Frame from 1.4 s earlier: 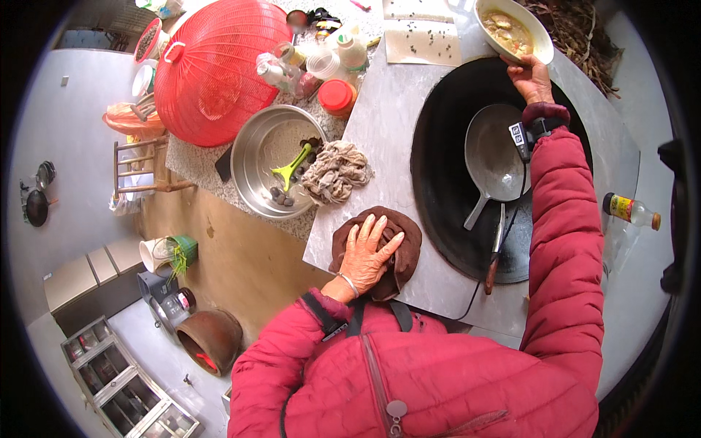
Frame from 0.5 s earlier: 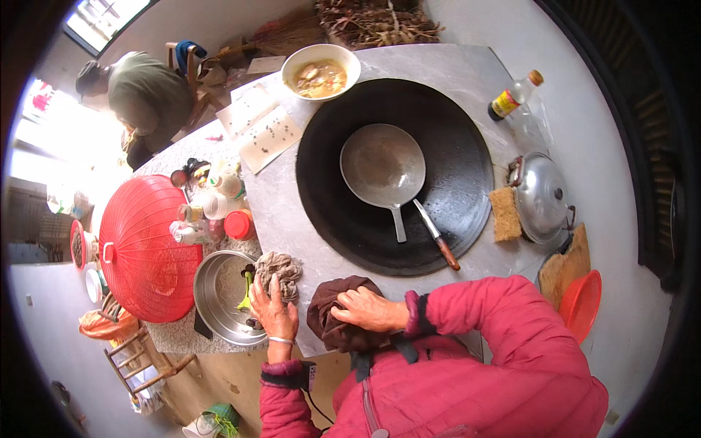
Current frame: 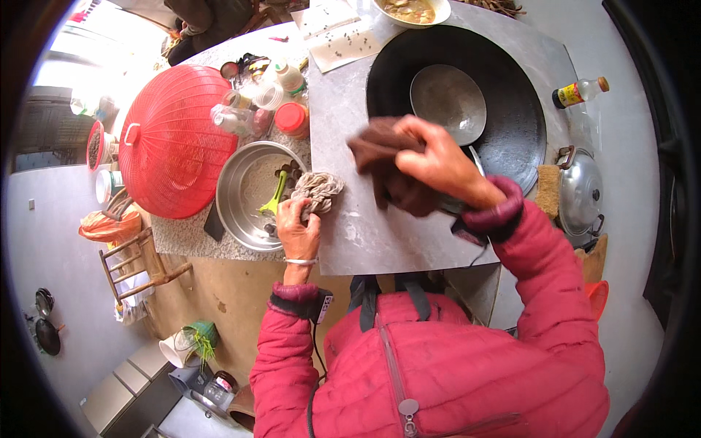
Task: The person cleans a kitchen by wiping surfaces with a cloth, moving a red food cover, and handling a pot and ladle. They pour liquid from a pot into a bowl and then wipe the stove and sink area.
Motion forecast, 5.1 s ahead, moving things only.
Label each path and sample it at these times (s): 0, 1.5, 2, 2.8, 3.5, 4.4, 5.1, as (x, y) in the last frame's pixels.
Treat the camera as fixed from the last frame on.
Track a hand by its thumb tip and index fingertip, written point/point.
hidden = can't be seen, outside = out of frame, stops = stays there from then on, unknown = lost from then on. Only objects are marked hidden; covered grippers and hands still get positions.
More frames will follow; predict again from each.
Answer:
brown cloth: (392, 164) (444, 234) (353, 252) (520, 240) (529, 271) (552, 251) (544, 220)
grey-beige crumpled rag: (317, 193) (327, 149) stops
tan loofah sponge: (547, 191) (547, 191) (547, 191) (547, 191) (547, 191) (478, 109) (445, 105)
left hand: (312, 216)/(308, 202) (314, 200)/(312, 182) (296, 254)/(296, 241) (334, 253)/(337, 239) (439, 253)/(444, 241) (400, 256)/(407, 244) (407, 247)/(414, 239)
right hand: (405, 158)/(396, 145) (430, 237)/(435, 221) (357, 268)/(351, 262) (516, 223)/(528, 212) (522, 255)/(538, 245) (507, 149)/(519, 143) (559, 212)/(570, 200)

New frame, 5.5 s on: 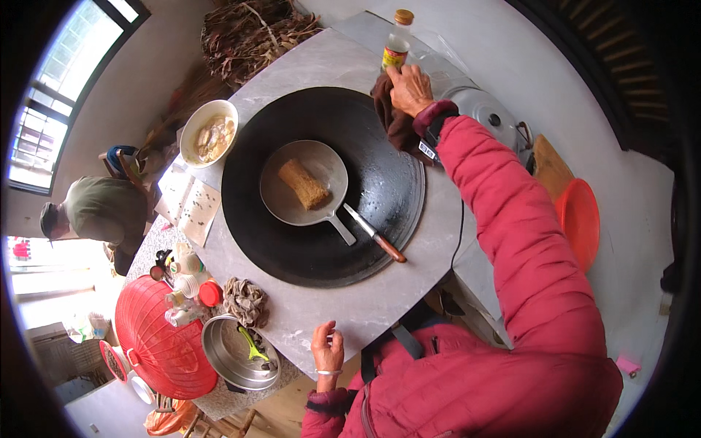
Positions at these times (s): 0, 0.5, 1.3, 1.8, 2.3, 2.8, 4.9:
brown cloth: (394, 115) (391, 126) (410, 162) (397, 146) (427, 209) (410, 197) (504, 356)
left hand: (337, 333)/(334, 324) (346, 329)/(342, 320) (336, 338)/(333, 330) (338, 339)/(335, 330) (337, 336)/(337, 326) (342, 339)/(343, 329) (491, 335)/(503, 330)
right hand: (395, 87)/(394, 73) (390, 117)/(398, 110) (418, 123)/(418, 105) (394, 150)/(407, 124) (455, 226)/(457, 216) (422, 174)/(424, 167) (500, 352)/(501, 334)

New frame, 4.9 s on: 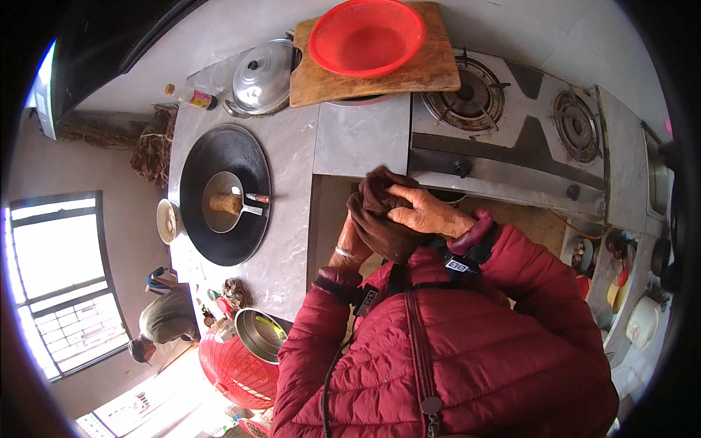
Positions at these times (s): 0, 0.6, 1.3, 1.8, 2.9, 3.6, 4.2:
brown cloth: (383, 214) (394, 146) (424, 209) (534, 251) (628, 291) hidden (625, 199)
left hand: (358, 202)/(382, 187) (384, 139)/(375, 118) (361, 198)/(363, 189) (519, 239)/(516, 239) (634, 266)/(631, 265) unknown
right hand: (391, 212)/(383, 192) (403, 175)/(412, 159) (450, 224)/(445, 205) (549, 275)/(553, 259) (638, 309)/(636, 296) unknown

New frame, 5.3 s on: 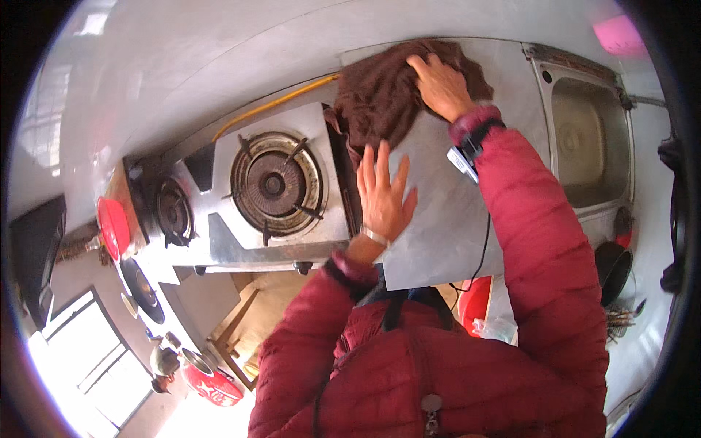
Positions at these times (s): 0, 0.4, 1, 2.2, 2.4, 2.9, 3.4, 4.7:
brown cloth: (392, 90) (399, 75) (510, 180) (514, 314) (521, 312) (547, 304) (588, 244) (527, 309)
black inner pot: (613, 274) (613, 274) (613, 274) (613, 274) (611, 273) (602, 276) (616, 252) (606, 256)
left hand: (411, 192)/(409, 159) (411, 242)/(411, 212) (433, 275)/(439, 252) (575, 282)/(574, 250) (596, 270)/(585, 235) (582, 256)/(579, 242) (578, 222)/(570, 202) (585, 229)/(570, 219)
right hand: (419, 76)/(412, 62) (441, 66)/(433, 57) (521, 223)/(525, 218) (505, 323)/(518, 317) (525, 317)/(533, 318) (554, 306)/(555, 313) (587, 251)/(590, 251) (527, 317)/(531, 321)

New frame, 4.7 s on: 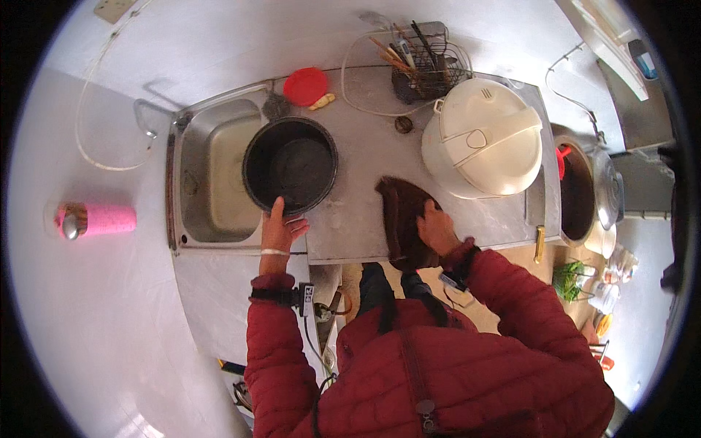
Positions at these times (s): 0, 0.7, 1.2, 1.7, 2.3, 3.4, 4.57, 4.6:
brown cloth: (406, 221) (368, 112) (371, 179) (448, 225) (472, 226) (533, 306) (524, 93) (525, 94)
cream rice cooker: (483, 139) (483, 139) (483, 139) (483, 139) (476, 135) (428, 152) (434, 191) (434, 191)
cleaver with yellow handle: (536, 210) (536, 210) (536, 210) (536, 210) (536, 210) (536, 210) (511, 181) (507, 178)
left hand: (277, 199)/(284, 201) (296, 259)/(299, 249) (340, 245)/(337, 229) (475, 199)/(480, 161) (479, 119)/(491, 99) (494, 194)/(506, 174) (504, 236)/(492, 232) (501, 232)/(489, 227)
right hand: (419, 218)/(428, 208) (376, 92)/(384, 88) (385, 178)/(387, 175) (461, 231)/(460, 224) (490, 235)/(492, 229) (545, 302)/(547, 295) (529, 113)/(530, 101) (530, 116)/(531, 104)

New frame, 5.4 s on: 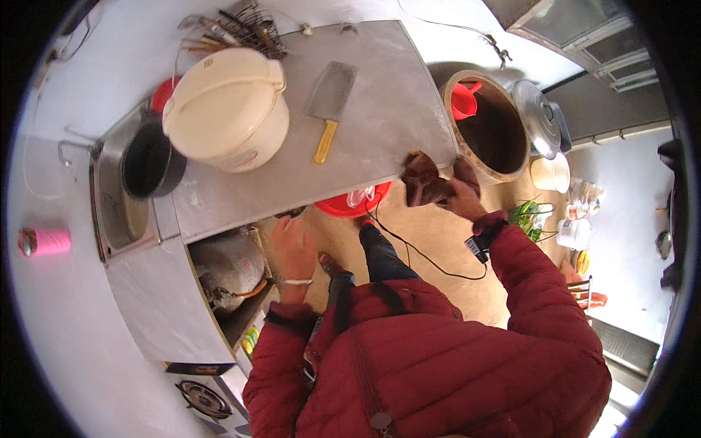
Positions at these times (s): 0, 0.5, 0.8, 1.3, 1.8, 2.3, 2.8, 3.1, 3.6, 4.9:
brown cloth: (429, 181) (390, 141) (357, 273) (354, 253) (342, 157) (313, 178) (301, 277) (377, 294) (389, 292) (386, 268)
clear plastic bag: (360, 196) (360, 196) (360, 196) (360, 196) (360, 196) (360, 196) (360, 196) (360, 196) (365, 161) (363, 278)
left hand: (307, 236)/(298, 221) (324, 300)/(320, 298) (376, 289)/(372, 285) (401, 313)/(392, 309) (413, 318)/(404, 316) (411, 316)/(403, 315) (386, 313)/(386, 309) (373, 308)/(378, 297) (387, 298)/(384, 292) (386, 291)/(384, 283)
right hand: (447, 195)/(444, 184) (400, 169)/(396, 154) (373, 262)/(361, 251) (362, 246)/(359, 242) (335, 142)/(341, 131) (303, 184)/(305, 174) (318, 275)/(314, 271) (384, 297)/(380, 294) (371, 163)/(373, 155) (389, 262)/(389, 267)

